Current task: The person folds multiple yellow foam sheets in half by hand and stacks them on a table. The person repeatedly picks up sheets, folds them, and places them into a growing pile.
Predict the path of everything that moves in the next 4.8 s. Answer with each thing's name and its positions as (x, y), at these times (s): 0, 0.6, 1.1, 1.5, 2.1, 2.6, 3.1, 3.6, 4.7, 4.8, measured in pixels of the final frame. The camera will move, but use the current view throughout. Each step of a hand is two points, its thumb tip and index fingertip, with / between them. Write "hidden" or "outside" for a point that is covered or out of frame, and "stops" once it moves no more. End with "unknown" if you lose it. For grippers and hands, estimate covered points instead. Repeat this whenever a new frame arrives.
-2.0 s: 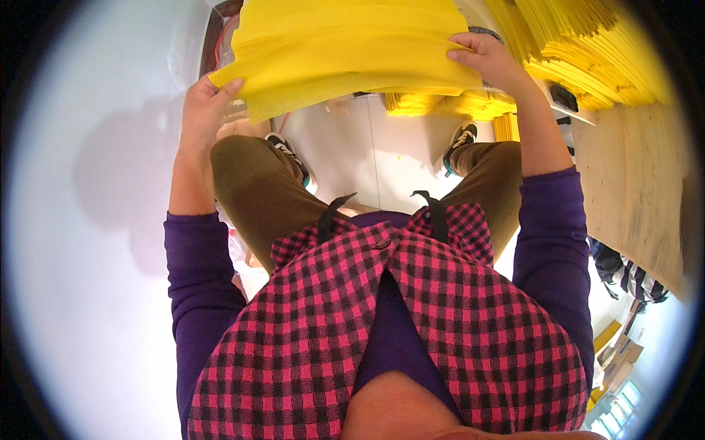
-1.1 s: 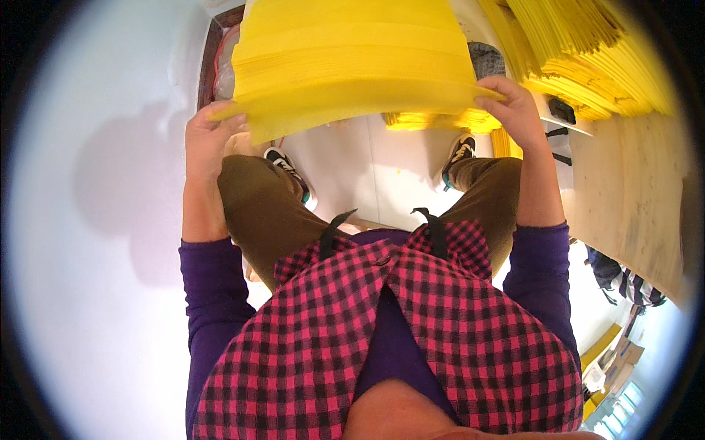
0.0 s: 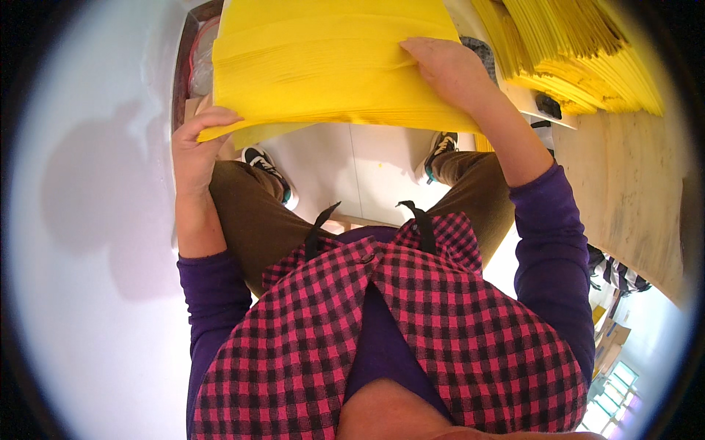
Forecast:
folded bunch of yellow foam sheets: (336, 79) (336, 83) (334, 75) (331, 74) (336, 68) (334, 66) (340, 66) (341, 58) (349, 59) (351, 57)
left hand: (231, 130)/(231, 120) (231, 133)/(233, 122) (231, 130)/(231, 121) (228, 128)/(231, 115) (218, 101)/(216, 88) (227, 85)/(226, 73) (220, 86)/(220, 74) (222, 87)/(220, 69) (358, 98)/(358, 59) (357, 97)/(357, 59)
right hand: (424, 60)/(408, 43) (425, 38)/(423, 28) outside (427, 147)/(415, 96) (449, 85)/(447, 74) (439, 62)/(435, 56) (456, 80)/(454, 61) (365, 115)/(372, 63) (452, 107)/(457, 85) (460, 107)/(451, 93)

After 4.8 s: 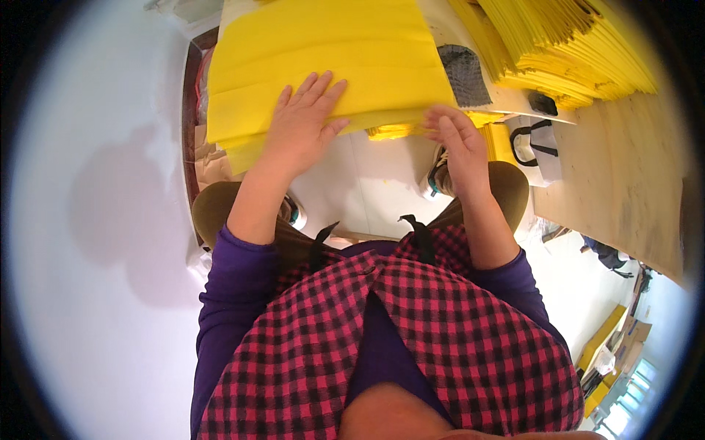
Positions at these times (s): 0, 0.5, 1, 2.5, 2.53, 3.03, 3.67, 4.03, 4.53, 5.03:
folded bunch of yellow foam sheets: (333, 81) (337, 81) (332, 81) (332, 80) (334, 79) (338, 68) (328, 69) stops
left hand: (343, 118)/(340, 82) (338, 113)/(336, 78) (344, 113)/(346, 77) (351, 111)/(358, 73) (356, 108)/(360, 71) (363, 103)/(363, 75) (360, 86)/(372, 63) (341, 82)/(354, 61) (255, 80)/(264, 61) (224, 65)/(218, 27)
right hand: (442, 117)/(434, 104) (454, 107)/(437, 101) (445, 87)/(443, 98) (445, 88)/(446, 95) (446, 87)/(446, 95) (435, 31)/(423, 40) (409, 15)/(404, 5) (412, 15)/(412, 3) (422, 21)/(416, 10) (431, 32)/(420, 21)

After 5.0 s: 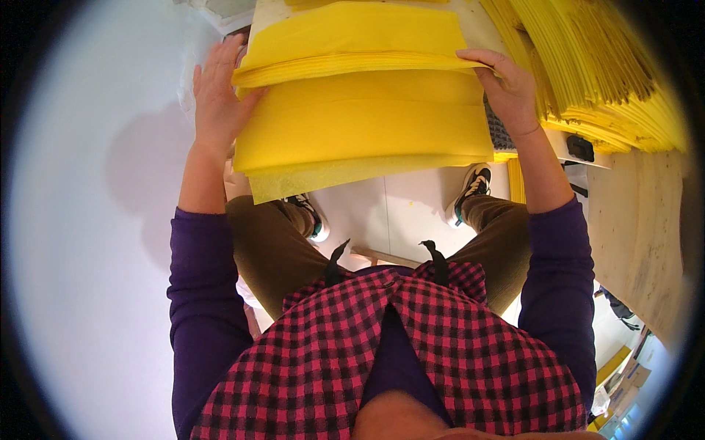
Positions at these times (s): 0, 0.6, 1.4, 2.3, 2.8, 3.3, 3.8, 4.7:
folded bunch of yellow foam sheets: (361, 104) (372, 115) (368, 122) (363, 121) (366, 115) (365, 114) (345, 113) (326, 118)
left hand: (251, 81)/(243, 41) (252, 119)/(276, 95) (266, 102)/(265, 70) (333, 116)/(316, 82) (339, 102)/(324, 73) (338, 93)/(312, 64) (243, 112)/(227, 99) (241, 108)/(234, 91)
right hand: (475, 66)/(464, 53) (481, 122)/(465, 100) (507, 116)/(494, 95) (336, 112)/(359, 66) unknown

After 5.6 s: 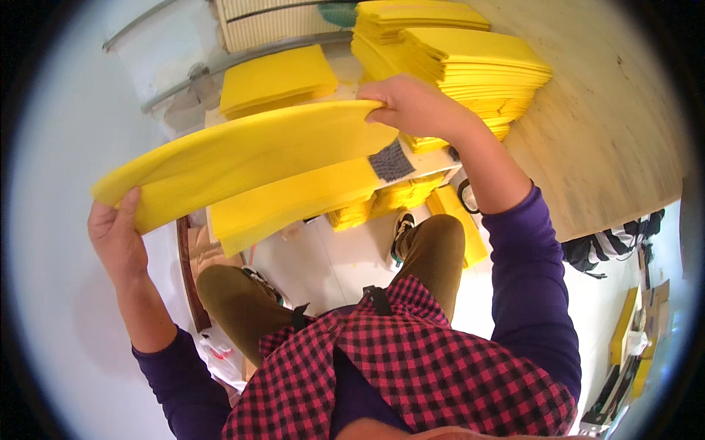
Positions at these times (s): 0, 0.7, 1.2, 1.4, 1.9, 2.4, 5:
folded bunch of yellow foam sheets: (248, 148) (451, 8) (468, 45) (471, 46) (484, 47) (350, 30) (350, 30)
left hand: (130, 188)/(129, 172) (373, 10)/outside (399, 53)/(424, 42) (404, 52)/(429, 43) (415, 52)/(433, 39) (461, 27)/(442, 16) (64, 313)/(48, 265)
right hand: (371, 118)/(373, 106) (544, 32)/(541, 25) (534, 61)/(526, 55) (534, 61)/(525, 54) (552, 86)/(548, 66) (482, 196)/(488, 177) (322, 228)/(305, 209)

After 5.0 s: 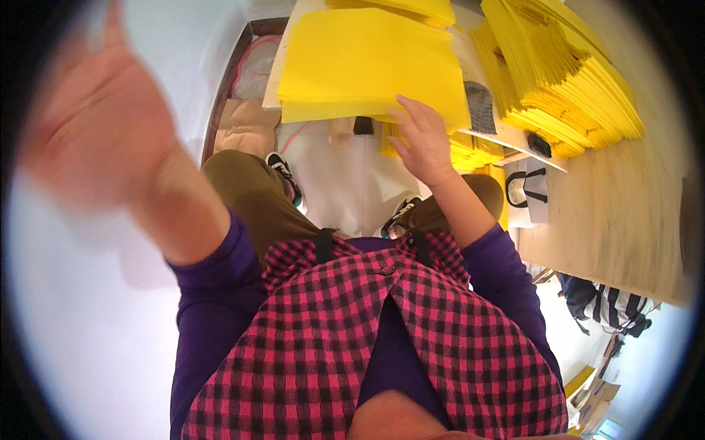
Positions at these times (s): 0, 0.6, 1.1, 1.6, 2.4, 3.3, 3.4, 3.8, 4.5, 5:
stack of flat yellow foam sheets: (372, 68) (374, 70) (377, 66) (377, 64) (377, 68) (380, 77) stops
right hand: (397, 137)/(393, 110) (367, 76)/(365, 70) (353, 90)/(332, 66) (336, 86)/(330, 68) (329, 86)/(331, 67) (458, 100)/(469, 95) (456, 101)/(468, 94) (447, 92)/(461, 78) (459, 68)/(470, 65) (464, 66)/(468, 60)

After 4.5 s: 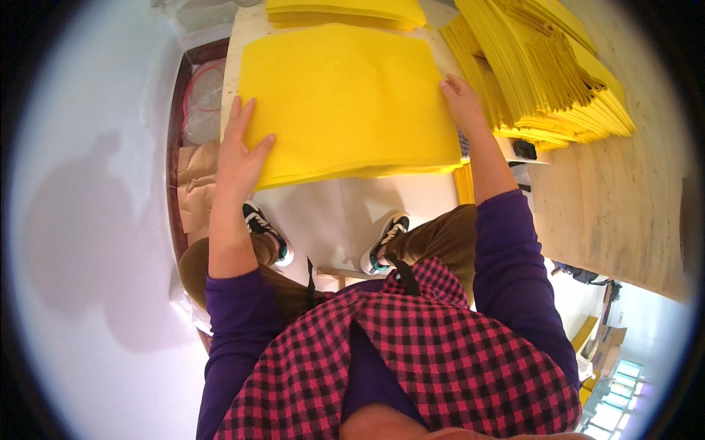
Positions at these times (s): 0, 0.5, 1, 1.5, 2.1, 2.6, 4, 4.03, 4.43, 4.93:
right hand: (438, 82)/(448, 74) (442, 77)/(445, 68) (441, 71)/(444, 65) (455, 110)/(462, 99) (458, 117)/(457, 112) (460, 140)/(451, 127) (427, 74)/(425, 68) (432, 76)/(428, 70) (425, 73)/(421, 66) (424, 80)/(423, 76)

